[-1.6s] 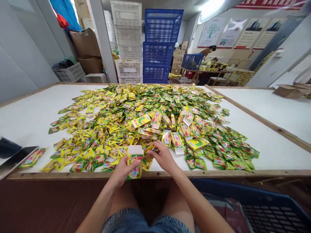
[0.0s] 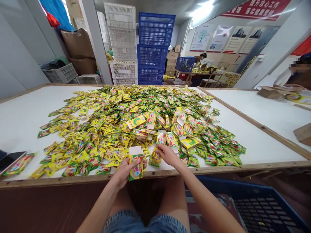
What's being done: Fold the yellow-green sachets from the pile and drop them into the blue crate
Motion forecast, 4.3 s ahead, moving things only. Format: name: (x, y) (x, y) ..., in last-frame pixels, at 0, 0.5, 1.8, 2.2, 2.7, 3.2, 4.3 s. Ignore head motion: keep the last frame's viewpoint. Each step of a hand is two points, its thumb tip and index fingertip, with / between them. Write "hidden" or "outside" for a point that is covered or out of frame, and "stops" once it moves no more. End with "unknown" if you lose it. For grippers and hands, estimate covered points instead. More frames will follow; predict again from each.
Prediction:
yellow-green small carton: (136, 164) (139, 168) (145, 169) (152, 164) (154, 158) (154, 160) (151, 161)
bunch of yellow-green sachets: (155, 157) (155, 158) (155, 148) (152, 152) hidden hidden hidden
left hand: (141, 159)/(144, 157) (144, 163)/(146, 158) (154, 164)/(153, 163) (161, 162)/(159, 160) (161, 156)/(160, 151) (153, 157)/(151, 151) (150, 153)/(152, 153)
right hand: (157, 151)/(156, 153) (155, 158)/(154, 154) (156, 151)/(152, 146) (158, 152)/(153, 148) (157, 150)/(155, 150) (160, 156)/(159, 151) (155, 152)/(154, 153)

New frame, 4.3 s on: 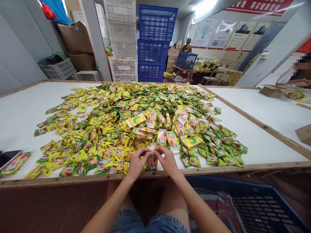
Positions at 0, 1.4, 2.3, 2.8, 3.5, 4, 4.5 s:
yellow-green small carton: (152, 161) (209, 210) stops
yellow-green small carton: (172, 139) (146, 175) (122, 160) (118, 164) (129, 163) (148, 161) (155, 160)
bunch of yellow-green sachets: hidden hidden (155, 159) (143, 158) (148, 154) (149, 154) hidden
left hand: (151, 153)/(152, 153) (153, 177)/(154, 176) (128, 160)/(128, 157) (125, 162)/(126, 160) (137, 163)/(137, 161) (158, 165)/(156, 161) (164, 161)/(163, 157)
right hand: (156, 152)/(154, 153) (150, 167)/(147, 171) (150, 161)/(155, 158) (140, 159)/(145, 160) (150, 153)/(151, 150) (155, 154)/(151, 156) (160, 154)/(156, 155)

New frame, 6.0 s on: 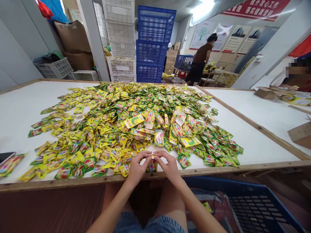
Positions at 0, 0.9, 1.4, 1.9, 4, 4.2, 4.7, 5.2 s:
yellow-green small carton: (152, 163) (154, 165) (213, 216) hidden hidden hidden hidden (198, 231)
yellow-green small carton: (138, 133) (138, 133) (137, 133) (148, 164) (132, 166) (130, 167) (131, 173) (138, 171)
bunch of yellow-green sachets: hidden hidden hidden hidden (155, 154) (149, 158) (147, 164) (154, 163)
left hand: (151, 158)/(153, 157) (154, 162)/(155, 159) (137, 135)/(140, 132) (150, 175)/(150, 166) (136, 159)/(135, 154) (135, 159)/(133, 155) (138, 166)/(138, 163) (143, 166)/(145, 163)
right hand: (156, 158)/(154, 156) (159, 161)/(157, 161) (203, 184)/(202, 180) (154, 163)/(153, 161) (155, 151)/(156, 151) (150, 156)/(152, 155) (147, 165)/(148, 162) (155, 162)/(155, 157)

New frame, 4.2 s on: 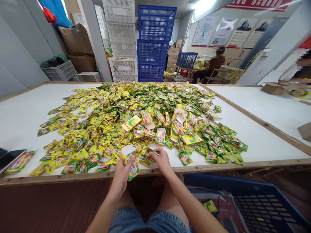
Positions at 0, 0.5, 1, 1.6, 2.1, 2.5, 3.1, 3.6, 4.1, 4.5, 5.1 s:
yellow-green small carton: (131, 162) (132, 168) (138, 166) (143, 167) (154, 159) (155, 158) (156, 156) (154, 157) (153, 160) (153, 160) (217, 210)
bunch of yellow-green sachets: (150, 155) (148, 160) (155, 160) (155, 161) (157, 151) (155, 151) hidden hidden hidden hidden hidden
left hand: (135, 155)/(134, 152) (139, 161)/(138, 159) (143, 162)/(145, 159) (149, 163)/(150, 159) (163, 159)/(162, 156) (163, 157)/(163, 155) (155, 156)/(152, 147) (152, 157)/(154, 151) (151, 152)/(153, 151) (152, 157)/(155, 154) (155, 136)/(151, 130)
right hand: (151, 153)/(153, 152) (147, 162)/(149, 159) (156, 159)/(155, 154) (152, 158)/(154, 155) (165, 153)/(157, 151) (160, 151)/(158, 152) (161, 154)/(163, 147) (160, 151)/(158, 147) (157, 151)/(154, 151) (157, 155)/(154, 154) (215, 182)/(214, 177)

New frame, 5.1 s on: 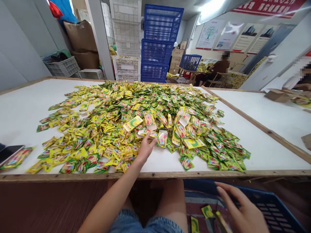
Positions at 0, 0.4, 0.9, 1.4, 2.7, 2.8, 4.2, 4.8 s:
yellow-green small carton: (223, 222) hidden hidden hidden (211, 232) stops
yellow-green small carton: (152, 134) (127, 147) (114, 160) (112, 167) (157, 161) (157, 162) stops
bunch of yellow-green sachets: hidden hidden (158, 148) (138, 152) (157, 152) (157, 153) hidden hidden
left hand: (157, 138)/(154, 132) (126, 149)/(119, 142) (114, 158)/(114, 153) (116, 163)/(116, 156) (166, 164)/(163, 158) (167, 164)/(164, 160) (154, 159)/(156, 160) (155, 156)/(156, 156)
right hand: (220, 190)/(217, 185) (169, 152)/(170, 147) (160, 147)/(159, 143) (138, 151)/(141, 148) (161, 151)/(158, 151) (161, 151)/(157, 152) (160, 155)/(156, 155) (158, 157)/(156, 156)

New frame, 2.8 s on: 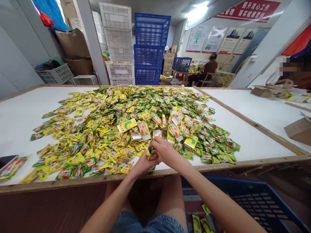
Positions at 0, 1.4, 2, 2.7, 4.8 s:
yellow-green small carton: (152, 160) (150, 159) (150, 162) (189, 171) hidden
yellow-green small carton: (157, 135) (157, 135) (157, 135) (157, 135) (105, 161)
left hand: (161, 161)/(159, 158) (150, 158)/(151, 158) (150, 155)/(151, 154) (148, 159)/(149, 154) (108, 157)/(109, 151)
right hand: (155, 150)/(151, 150) (154, 154)/(151, 154) (153, 155)/(151, 155) (185, 161)/(183, 162) (127, 150)/(128, 150)

